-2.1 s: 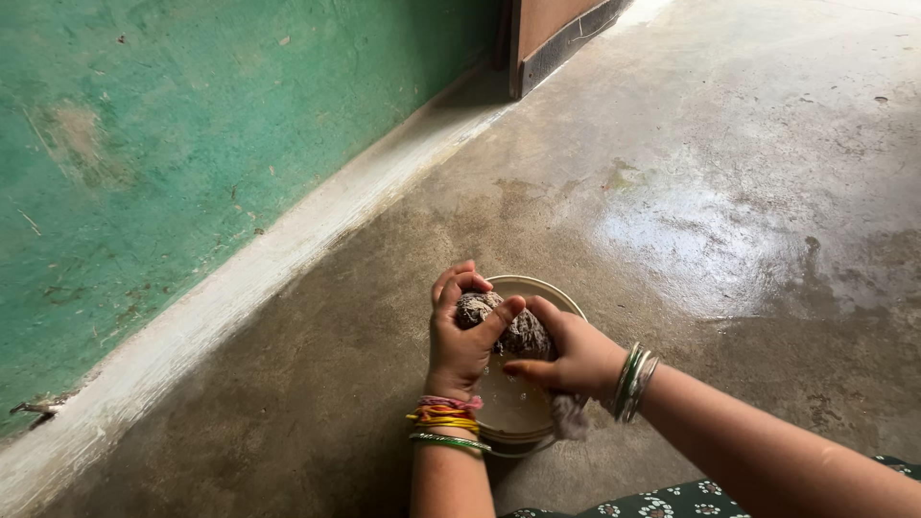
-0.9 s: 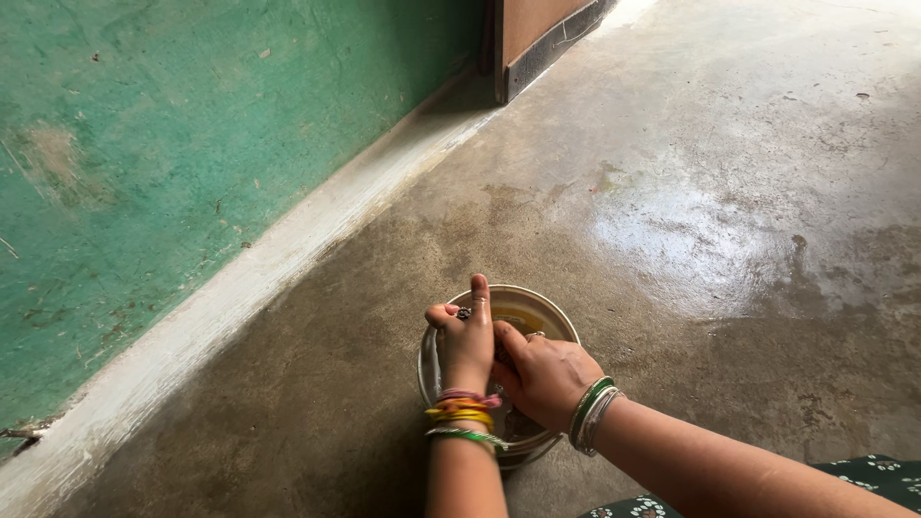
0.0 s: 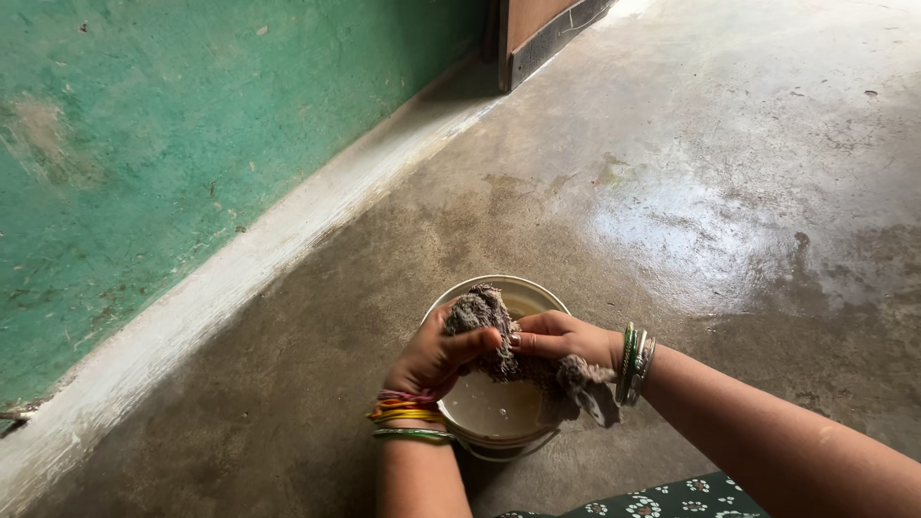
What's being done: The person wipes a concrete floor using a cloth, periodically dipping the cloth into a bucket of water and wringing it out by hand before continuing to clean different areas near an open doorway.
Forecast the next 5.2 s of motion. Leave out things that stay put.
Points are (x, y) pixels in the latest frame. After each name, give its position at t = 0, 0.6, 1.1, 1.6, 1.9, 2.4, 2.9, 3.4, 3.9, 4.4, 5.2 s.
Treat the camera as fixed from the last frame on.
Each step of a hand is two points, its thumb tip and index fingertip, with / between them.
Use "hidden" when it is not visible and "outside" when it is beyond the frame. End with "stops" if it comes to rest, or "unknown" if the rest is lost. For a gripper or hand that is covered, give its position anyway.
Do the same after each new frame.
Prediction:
grey-brown cleaning cloth: (504, 353) (518, 340) (509, 339) (509, 340) (513, 340) (488, 309) (495, 307) (510, 384) (491, 334) (503, 339) (505, 346)
left hand: (487, 333)/(485, 301) (466, 275)/(472, 263) (473, 267)/(476, 276) (477, 269)/(463, 278) (477, 268)/(468, 280) (480, 251)/(469, 262) (366, 292)/(434, 265) (369, 324)/(435, 265) (429, 263)/(445, 269) (459, 274)/(464, 280) (462, 267)/(454, 276)
right hand: (517, 342)/(500, 346) (530, 308)/(496, 337) (527, 385)/(524, 321) (524, 366)/(535, 324) (506, 362)/(529, 316) (482, 337)/(516, 301) (498, 327)/(504, 315) (527, 352)/(488, 381) (496, 366)/(497, 320) (501, 379)/(509, 304) (506, 363)/(515, 312)

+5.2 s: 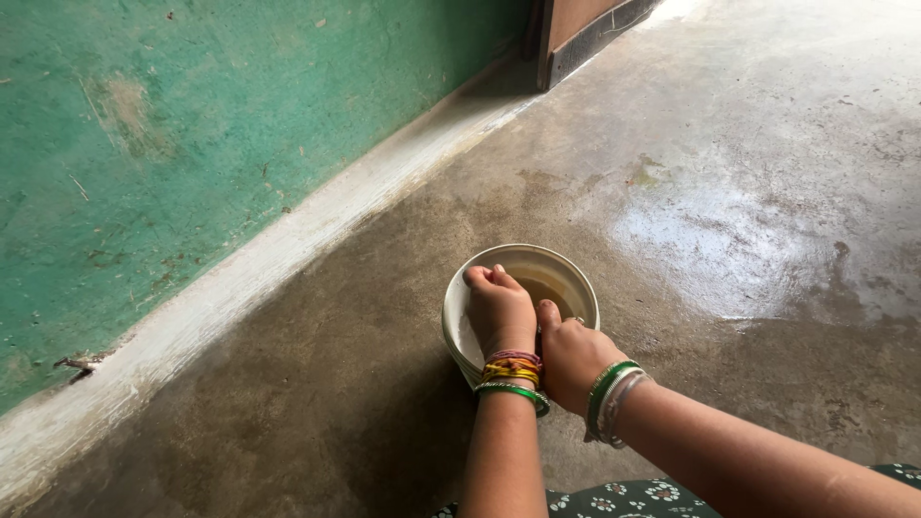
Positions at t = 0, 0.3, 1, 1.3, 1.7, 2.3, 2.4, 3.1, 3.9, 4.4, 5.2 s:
grey-brown cleaning cloth: (540, 345) (509, 289) (507, 309) (518, 319) (504, 284) (495, 277) (494, 279) (504, 318) (480, 298) (538, 273) (830, 252)
white plastic bucket: (525, 317) (525, 317) (525, 317) (525, 317) (525, 317) (525, 317) (525, 317) (525, 317) (525, 317) (540, 340) (749, 260)
left hand: (499, 265)/(489, 274) (433, 257)/(468, 237) (483, 268)/(478, 261) (511, 267)/(491, 262) (516, 286)/(485, 269) (503, 286)/(477, 272) (502, 289)/(477, 276) (501, 259)/(488, 270) (459, 277)/(452, 270) (464, 261)/(488, 259) (776, 208)/(776, 217)
right hand: (541, 362)/(551, 313) (533, 308)/(522, 305) (510, 339)/(503, 319) (514, 360)/(525, 309) (500, 338)/(515, 314) (497, 329)/(509, 313) (498, 332)/(509, 312) (511, 336)/(519, 308) (516, 306)/(513, 255) (575, 296)/(565, 279) (794, 258)/(781, 247)

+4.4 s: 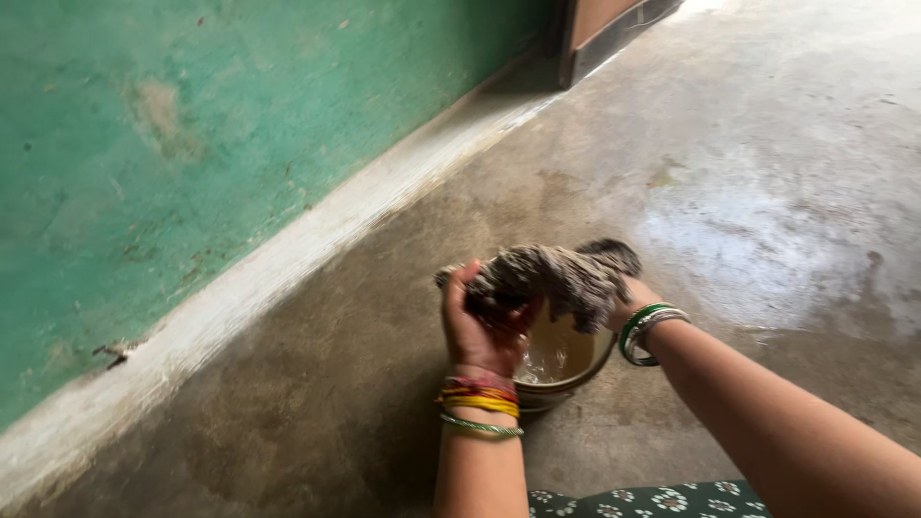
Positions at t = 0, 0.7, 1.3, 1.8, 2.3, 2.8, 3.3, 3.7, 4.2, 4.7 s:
grey-brown cleaning cloth: (547, 276) (851, 261) outside (912, 293) outside outside (896, 384) (872, 342) (653, 381) (811, 406)
white plastic bucket: (550, 342) (768, 267) outside outside stops
left hand: (474, 264)/(498, 262) (794, 215)/(796, 224) outside/(918, 242) outside/(893, 234) (896, 291)/(851, 265) (859, 313)/(803, 231) (735, 326)/(771, 290) (699, 319)/(708, 292) (647, 406)/(622, 371) (804, 429)/(822, 391)
right hand: (588, 299)/(578, 282) (816, 265)/(804, 253) outside outside/(918, 245) outside outside outside outside/(910, 244) (637, 449)/(656, 402) (821, 469)/(863, 415)

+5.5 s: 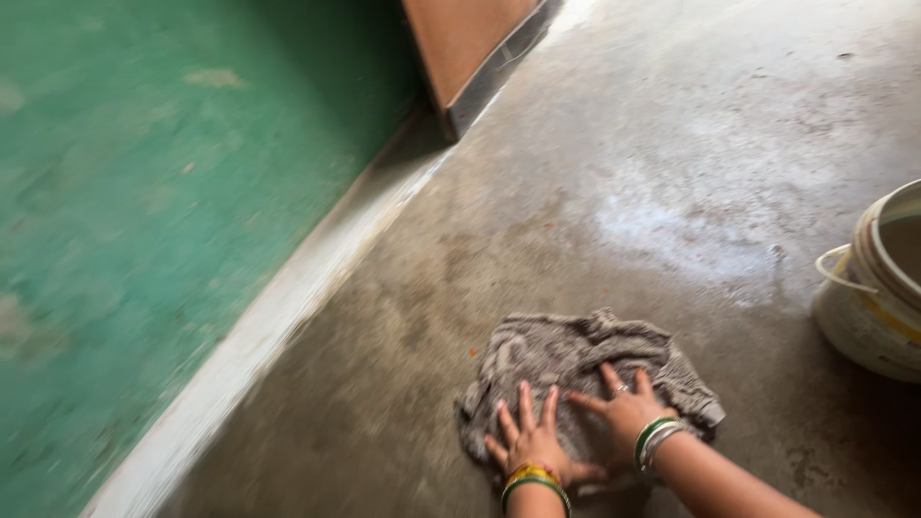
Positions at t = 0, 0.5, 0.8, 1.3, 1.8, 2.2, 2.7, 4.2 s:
grey-brown cleaning cloth: (578, 386) (486, 436) (443, 365) (472, 394) (502, 396) (468, 318) (497, 356) (424, 238)
left hand: (601, 480)/(550, 385) (505, 512)/(447, 422) (462, 419)/(412, 352) (505, 473)/(448, 394) (533, 472)/(480, 380) (492, 372)/(447, 304) (529, 445)/(480, 358) (440, 265)/(406, 225)
right hand: (605, 489)/(571, 394) (497, 496)/(478, 414) (456, 410)/(441, 340) (497, 458)/(485, 378) (519, 454)/(513, 369) (482, 364)/(480, 294) (517, 429)/(512, 353) (456, 269)/(440, 254)

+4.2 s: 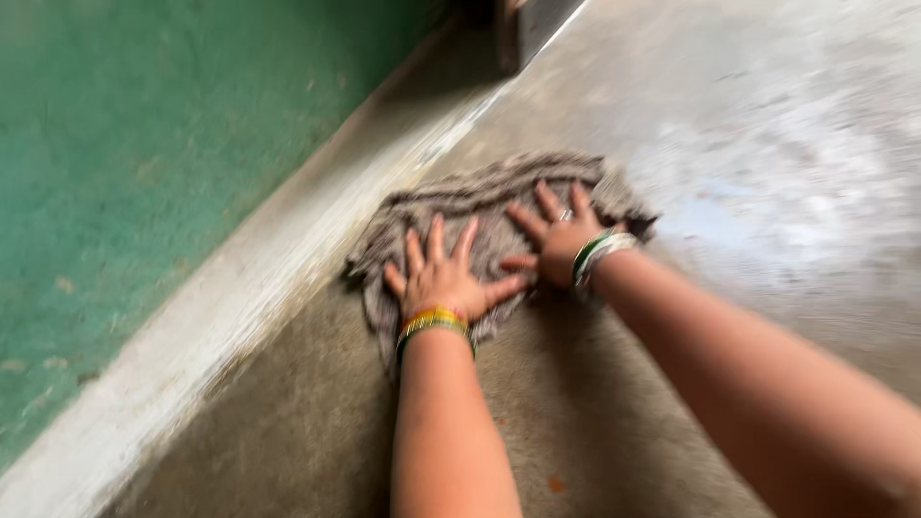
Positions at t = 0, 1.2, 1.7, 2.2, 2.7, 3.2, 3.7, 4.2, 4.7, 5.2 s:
grey-brown cleaning cloth: (492, 237) (742, 290) (766, 312) (911, 481) (857, 299) (909, 452) (875, 464) (779, 291) (792, 455) (745, 424)
left hand: (526, 286)/(471, 217) (785, 360)/(739, 257) (816, 419)/(754, 299) outside/(903, 472) outside/(873, 269) outside/(877, 442) outside/(838, 425) (830, 367)/(770, 263) outside/(745, 446) outside/(718, 381)
right hand: (529, 283)/(503, 258) (730, 330)/(750, 257) (763, 381)/(773, 301) outside/(917, 454) (842, 345)/(864, 258) outside/(909, 434) outside/(879, 424) (762, 333)/(786, 256) outside/(799, 452) (728, 472)/(743, 374)

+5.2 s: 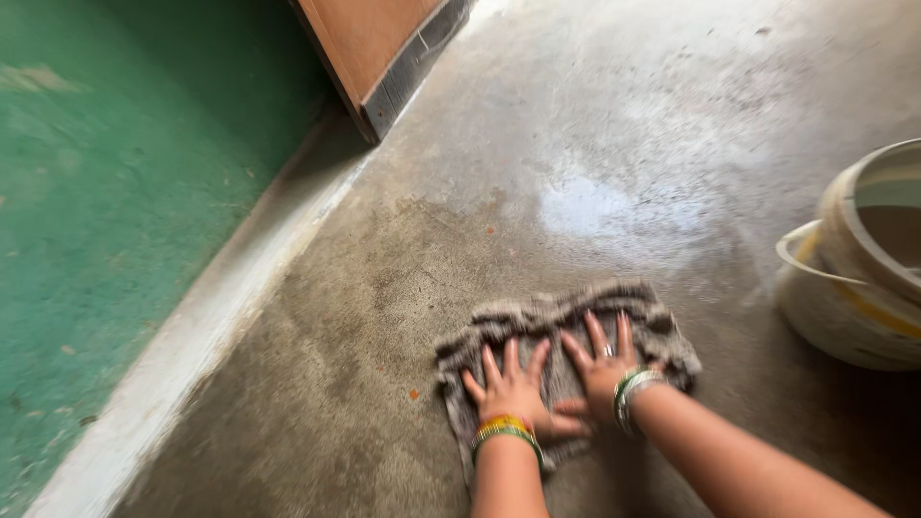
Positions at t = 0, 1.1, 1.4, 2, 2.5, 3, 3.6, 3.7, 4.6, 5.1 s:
grey-brown cleaning cloth: (561, 367) (661, 370) (683, 299) (648, 218) (648, 245) (634, 211) (636, 213) (641, 235) (640, 236) (598, 373)
left hand: (587, 440)/(540, 338) (681, 450)/(676, 383) (660, 333)/(693, 283) (644, 261)/(616, 226) (633, 268)/(630, 255) (614, 233)/(621, 205) (633, 276)/(626, 226) (643, 282)/(636, 239) (637, 287)/(624, 238) (603, 477)/(575, 388)
right hand: (554, 408)/(562, 328) (674, 436)/(723, 368) (664, 353)/(705, 291) (638, 229)/(674, 187) (646, 294)/(664, 256) (618, 250)/(641, 199) (630, 274)/(648, 217) (639, 295)/(658, 242) (627, 282)/(648, 225) (600, 467)/(599, 389)

